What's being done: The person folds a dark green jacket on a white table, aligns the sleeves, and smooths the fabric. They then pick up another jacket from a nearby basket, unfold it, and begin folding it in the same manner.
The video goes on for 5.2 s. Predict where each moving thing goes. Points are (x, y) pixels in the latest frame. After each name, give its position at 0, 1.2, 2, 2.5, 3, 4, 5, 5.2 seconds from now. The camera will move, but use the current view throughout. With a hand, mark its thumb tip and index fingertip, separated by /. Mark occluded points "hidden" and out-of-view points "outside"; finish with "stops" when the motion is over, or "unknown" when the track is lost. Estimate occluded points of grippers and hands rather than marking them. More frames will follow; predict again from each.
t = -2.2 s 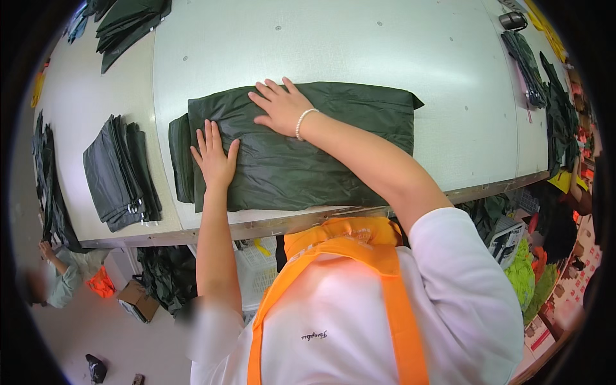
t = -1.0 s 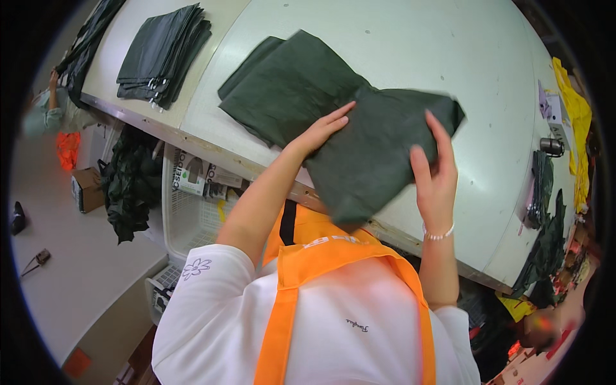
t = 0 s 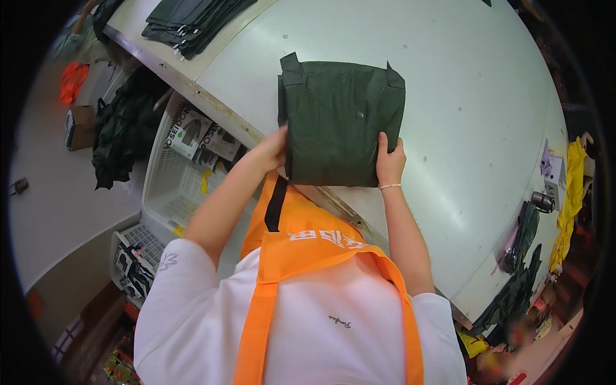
dark green jacket: (341, 123) (368, 136) (360, 147) (352, 160) (346, 100) (337, 82) (358, 195) (353, 179)
dark green pouch with printed label: (188, 14) (188, 14) (188, 14) (188, 14) (188, 14) (253, 5) (400, 118) (402, 120)
left hand: (300, 124)/(311, 137) (301, 170)/(309, 161) (333, 139)/(308, 102) (317, 188)/(300, 155) (317, 129)/(311, 120) (268, 47)/(274, 36) (391, 131)/(387, 132) (373, 143)/(368, 141)
right hand: (381, 133)/(387, 139) (403, 200)/(407, 188) (382, 154)/(422, 149) (363, 185)/(411, 180) (319, 137)/(345, 112) (339, 121)/(349, 90) (345, 245)/(365, 218) (350, 212)/(366, 189)

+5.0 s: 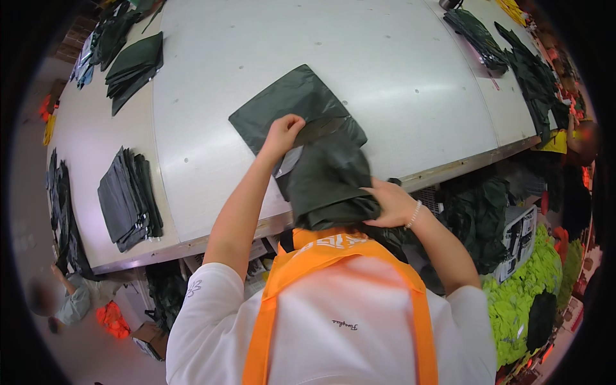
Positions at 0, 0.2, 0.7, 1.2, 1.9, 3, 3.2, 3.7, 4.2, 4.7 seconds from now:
dark green jacket: (332, 185) (319, 179) (330, 131) (348, 163) (342, 169) (312, 145) (306, 154) (304, 153) (314, 153) (311, 154)
dark green pouch with printed label: (292, 111) (288, 113) (307, 77) (278, 109) (331, 83) (302, 93) (289, 100) (284, 99) (301, 99) (297, 97)
left hand: (302, 121)/(303, 125) (297, 147)/(295, 149) (285, 128)/(287, 137) (337, 128)/(320, 121) (334, 142)/(337, 136) (316, 155)/(316, 145) (318, 149)/(316, 140) (311, 153)/(314, 145) (314, 150)/(319, 146) (314, 155)/(321, 151)
right hand: (365, 223)/(356, 190) (343, 200)/(335, 173) (340, 142)/(343, 131) (329, 158)/(334, 139) (329, 122)/(334, 97) (331, 121)/(327, 110) (330, 129)/(317, 119) (292, 136)/(289, 134) (299, 104)/(303, 90) (287, 94)/(290, 84)

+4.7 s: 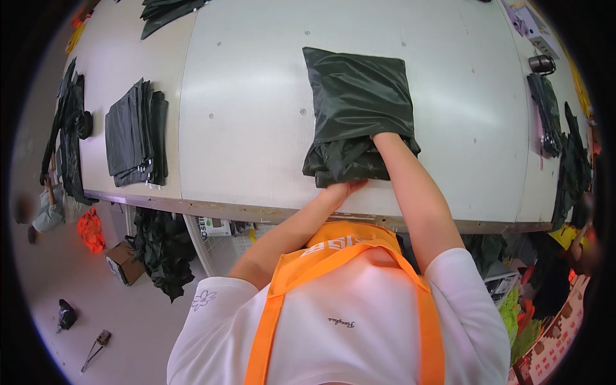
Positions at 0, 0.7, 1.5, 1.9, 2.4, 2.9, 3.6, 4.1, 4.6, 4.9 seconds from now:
dark green jacket: (348, 159) (357, 134) (411, 125) (419, 150) (411, 148) (417, 164) (431, 187) (455, 184) hidden hidden
dark green pouch with printed label: (360, 98) (357, 87) (366, 103) (381, 117) (374, 107) (381, 123) (416, 152) (422, 166) (420, 174) (412, 173)
left hand: (351, 160)/(358, 156) (343, 155)/(350, 151) (380, 156)/(421, 145) (395, 157)/(425, 137) (384, 156)/(413, 155) (399, 164)/(421, 162) (413, 186)/(419, 176) (428, 220)/(442, 216) (444, 210)/(452, 196) (440, 204)/(450, 172)
right hand: (348, 87)/(353, 74) (377, 187)/(373, 180) (381, 160)/(371, 159) (422, 179)/(429, 173) (414, 175)/(423, 173) (404, 198)/(403, 193) (413, 221)/(411, 219) (435, 227)/(436, 225) (448, 217)/(449, 218) (452, 212)/(454, 207)

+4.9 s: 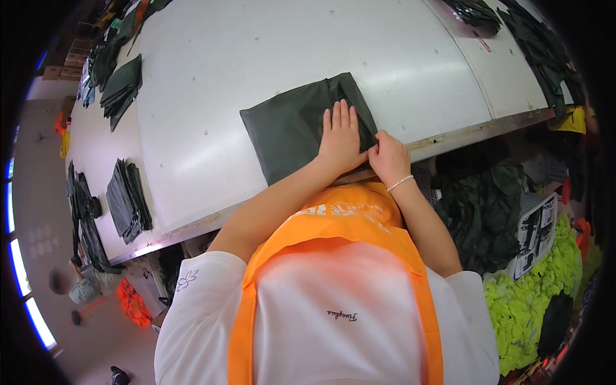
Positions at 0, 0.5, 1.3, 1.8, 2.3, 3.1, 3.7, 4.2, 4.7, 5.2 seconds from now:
dark green pouch with printed label: (303, 130) (311, 137) (304, 124) (310, 131) (314, 137) (326, 144) (320, 114) (298, 148) (241, 264) (222, 247)
left hand: (364, 146)/(349, 108) (343, 110)/(335, 83) (363, 138)/(354, 110) (332, 105)/(325, 82) (319, 108)/(319, 88) (316, 80)/(312, 84) (333, 56)/(327, 61) (267, 191)/(237, 188) (244, 294)/(241, 303) (247, 266)/(243, 266)
right hand: (377, 145)/(377, 139) (361, 102)/(361, 94) (373, 132)/(376, 130) (359, 110)/(356, 97) (334, 105)/(335, 105) (321, 81)/(321, 80) (390, 136)/(382, 139) (323, 136)/(337, 121) (222, 256)/(205, 238) (296, 257)/(300, 246)

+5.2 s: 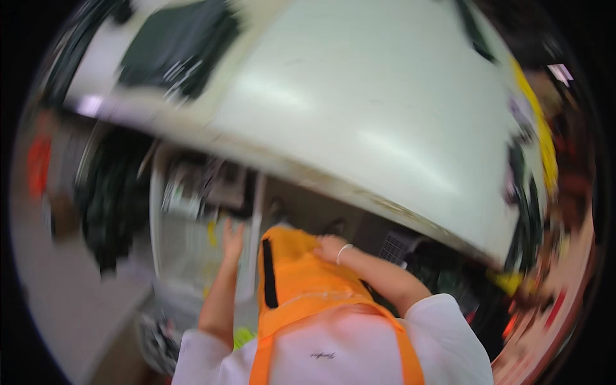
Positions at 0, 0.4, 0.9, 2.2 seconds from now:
dark green jacket: hidden (422, 304) (437, 302) (496, 319)
left hand: (241, 225)/(228, 219) (366, 236)/(359, 232) (456, 250)/(470, 236) (455, 251)/(465, 232)
right hand: (315, 252)/(319, 244) (365, 267)/(363, 266) (405, 292)/(403, 291) (468, 335)/(466, 334)

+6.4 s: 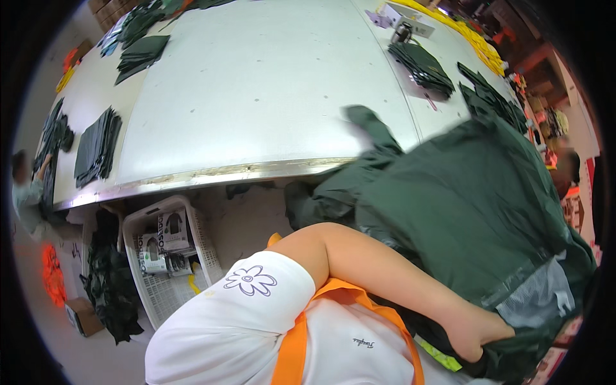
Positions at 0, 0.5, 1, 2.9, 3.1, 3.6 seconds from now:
dark green jacket: (462, 226) (481, 238) (325, 162) (279, 76) (279, 77) (276, 67)
left hand: (475, 356)/(494, 349) (396, 102)/(433, 91) (106, 85)/(96, 76) (257, 71)/(256, 65) (258, 71)/(260, 63) (266, 54)/(265, 50)

